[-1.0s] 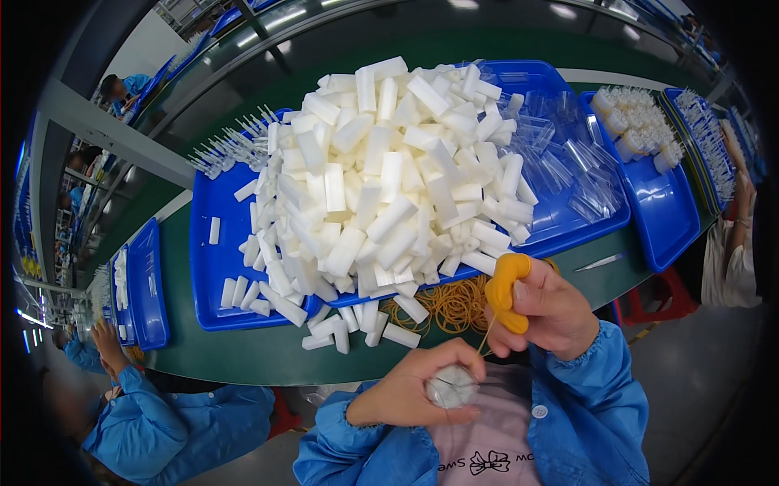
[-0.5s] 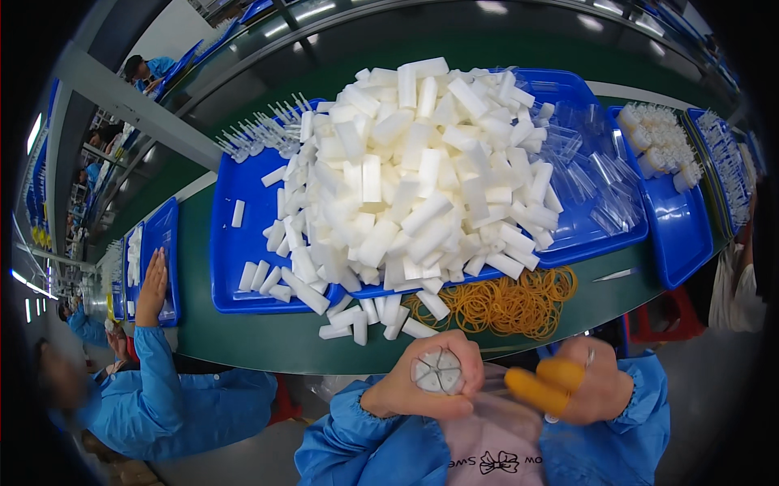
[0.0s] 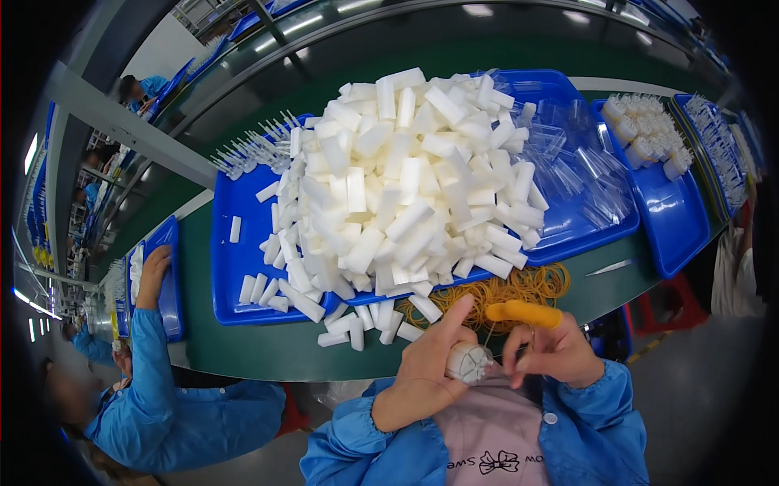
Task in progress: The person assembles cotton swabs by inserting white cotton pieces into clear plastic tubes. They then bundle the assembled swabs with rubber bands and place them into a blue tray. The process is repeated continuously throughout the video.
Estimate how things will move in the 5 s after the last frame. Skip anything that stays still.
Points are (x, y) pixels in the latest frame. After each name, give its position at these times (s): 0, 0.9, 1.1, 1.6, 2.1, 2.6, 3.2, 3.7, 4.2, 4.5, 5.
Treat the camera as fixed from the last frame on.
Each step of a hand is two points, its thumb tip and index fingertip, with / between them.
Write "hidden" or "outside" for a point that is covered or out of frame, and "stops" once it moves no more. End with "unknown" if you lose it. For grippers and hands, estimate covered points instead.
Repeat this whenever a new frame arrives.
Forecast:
rubber-banded bundle of white swab tubes: (469, 363) (463, 351) (460, 350) (482, 356) (483, 354) (482, 352) (481, 362) (485, 367) (488, 365) (486, 366) (492, 373)
metal tweezers: (611, 267) (607, 268) (610, 282) (628, 281) (562, 318) (558, 325) (556, 312) (577, 300) (563, 298) (559, 304) (560, 305)
left hand: (481, 374)/(463, 300) (446, 339)/(478, 309) (448, 341)/(475, 307) (497, 382)/(494, 318) (508, 379)/(495, 321) (503, 372)/(491, 322) (488, 376)/(502, 338) (469, 349)/(506, 332) (472, 346)/(510, 341) (472, 340)/(511, 342) (475, 335)/(518, 341)
right hand: (518, 366)/(500, 312) (614, 277)/(618, 267) (615, 286)/(619, 275) (613, 283)/(614, 272) (559, 315)/(539, 321) (545, 325)/(536, 328) (537, 323)/(527, 325) (569, 302)/(551, 308) (555, 301)/(538, 308) (545, 311)/(528, 315) (556, 306)/(539, 313)

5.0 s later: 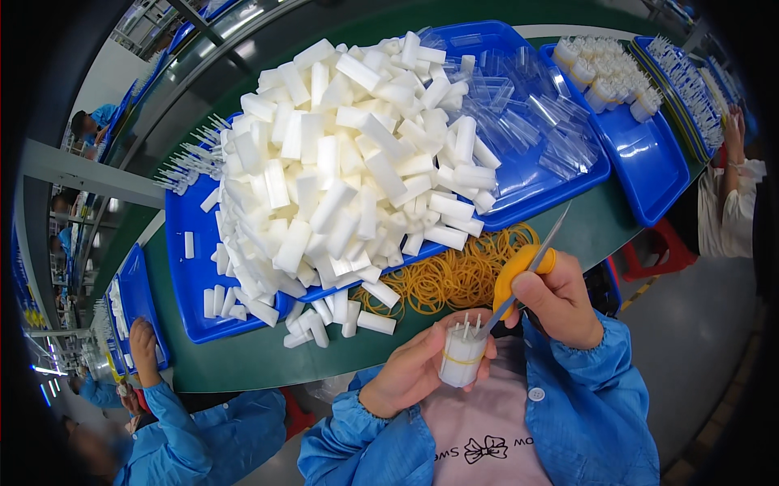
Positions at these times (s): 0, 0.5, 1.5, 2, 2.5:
rubber-banded bundle of white swab tubes: (463, 356) (444, 358) (462, 338) stops
metal tweezers: (526, 275) (594, 270) (579, 218) stops
left hand: (435, 319)/(489, 315) (403, 311)/(479, 328) (441, 322)/(469, 295) (453, 349)/(472, 308) (454, 351)/(475, 311)
right hand: (520, 277)/(503, 286) (569, 274)/(555, 265) (464, 368)/(455, 304) (471, 380)/(462, 304) (471, 379)/(463, 307)

